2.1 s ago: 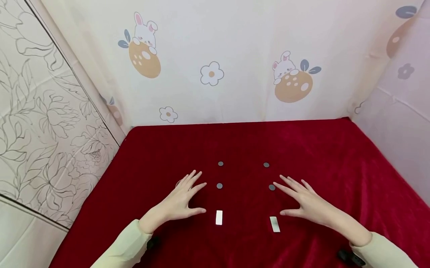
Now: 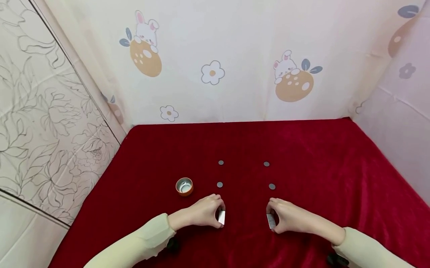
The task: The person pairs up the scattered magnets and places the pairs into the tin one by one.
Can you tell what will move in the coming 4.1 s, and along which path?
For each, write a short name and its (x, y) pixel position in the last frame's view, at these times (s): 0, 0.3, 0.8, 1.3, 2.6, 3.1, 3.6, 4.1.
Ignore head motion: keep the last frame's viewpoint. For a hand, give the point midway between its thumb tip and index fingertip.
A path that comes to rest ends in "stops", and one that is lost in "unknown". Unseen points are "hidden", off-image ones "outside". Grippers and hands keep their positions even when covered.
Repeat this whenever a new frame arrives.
silver rectangular magnet: (222, 217) (228, 217) (232, 218) (235, 218) (232, 200) (217, 191) (204, 185) (196, 185)
silver rectangular magnet: (271, 221) (263, 219) (254, 218) (248, 217) (239, 201) (224, 191) (211, 186) (201, 186)
left hand: (230, 220) (235, 220) (241, 222) (243, 221) (228, 212) (209, 198) (191, 187) (189, 185)
right hand: (281, 224) (272, 223) (262, 222) (256, 221) (245, 198) (230, 188) (217, 183) (208, 183)

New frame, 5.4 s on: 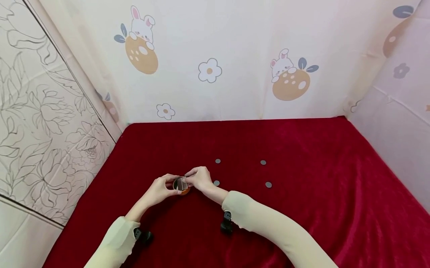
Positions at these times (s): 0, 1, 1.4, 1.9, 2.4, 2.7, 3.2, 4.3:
left hand: (187, 185) (187, 184) (190, 180) (206, 178) (217, 179) (221, 180) (224, 184) (225, 186)
right hand: (189, 179) (198, 187) (217, 186) (239, 183) (258, 181) (266, 181) (273, 185) (272, 187)

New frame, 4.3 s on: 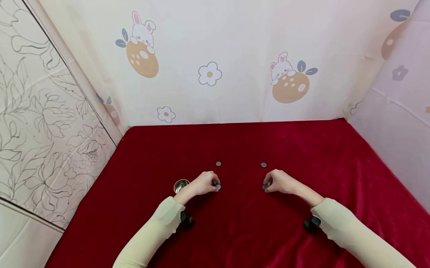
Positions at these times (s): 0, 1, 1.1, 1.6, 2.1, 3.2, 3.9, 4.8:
dark round disc magnet: (218, 187) (231, 189) stops
dark round disc magnet: (265, 187) (244, 188) (243, 189) (239, 189) stops
left hand: (225, 188) (238, 192) (238, 192) (241, 192) (241, 192) (234, 190) (222, 187) (196, 186)
right hand: (272, 189) (252, 190) (251, 190) (246, 191) (245, 191) (244, 191) (241, 192) (241, 192)

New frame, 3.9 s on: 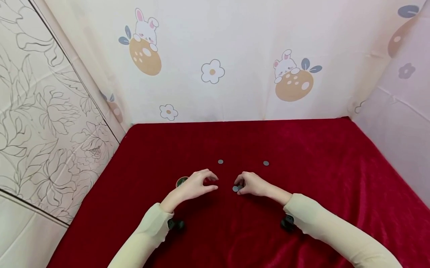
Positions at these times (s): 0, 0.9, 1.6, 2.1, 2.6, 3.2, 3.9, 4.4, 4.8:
dark round disc magnet: (235, 188) (235, 190) (226, 186) (215, 184) (205, 183) (196, 183) (187, 184) (184, 184) hidden
dark round disc magnet: (240, 188) (239, 188) (230, 184) (219, 183) (209, 181) (200, 182) (191, 182) (188, 183) hidden
left hand: (224, 185) (198, 183) (189, 185) stops
right hand: (243, 191) (243, 191) (233, 188) (222, 186) (213, 185) (203, 187) (194, 187) (190, 187) (191, 188)

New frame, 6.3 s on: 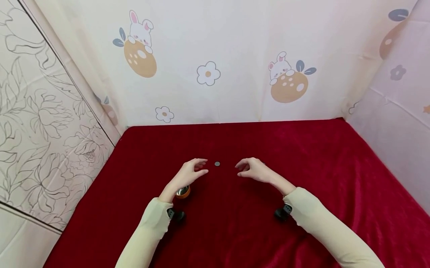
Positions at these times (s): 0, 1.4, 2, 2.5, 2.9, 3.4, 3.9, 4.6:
dark round disc magnet: (217, 164) (217, 164) (217, 163) (217, 163) (219, 164) (224, 166) (229, 167) (232, 169)
dark round disc magnet: hidden (262, 165) (262, 164) (262, 164) (260, 165) (251, 166) (243, 167) (237, 168)
left hand: (213, 166) (225, 162) (226, 163) (226, 164) (227, 165) (232, 167) (237, 169) (240, 170)
right hand: (243, 172) (266, 164) (267, 165) (266, 167) (266, 166) (257, 167) (250, 169) (244, 170)

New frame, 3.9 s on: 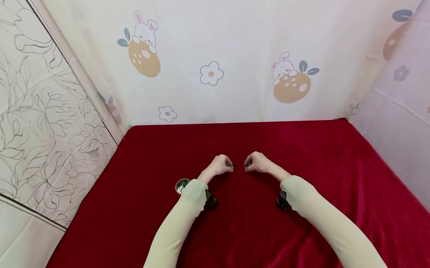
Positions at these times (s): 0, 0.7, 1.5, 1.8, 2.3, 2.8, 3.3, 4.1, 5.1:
dark round disc magnet: (231, 167) (234, 169) (234, 169) (234, 170) (234, 169) (234, 170) (229, 171) (206, 176) (184, 184)
dark round disc magnet: (246, 167) (240, 168) (238, 168) (238, 168) (238, 168) (238, 168) (233, 169) (210, 175) (188, 183)
left hand: (239, 168) (242, 170) (238, 166) (232, 166) (221, 170) (211, 174) (199, 179) (189, 185) (188, 187)
right hand: (252, 169) (246, 169) (244, 169) (241, 169) (240, 170) (240, 170) (235, 172) (212, 178) (191, 186)

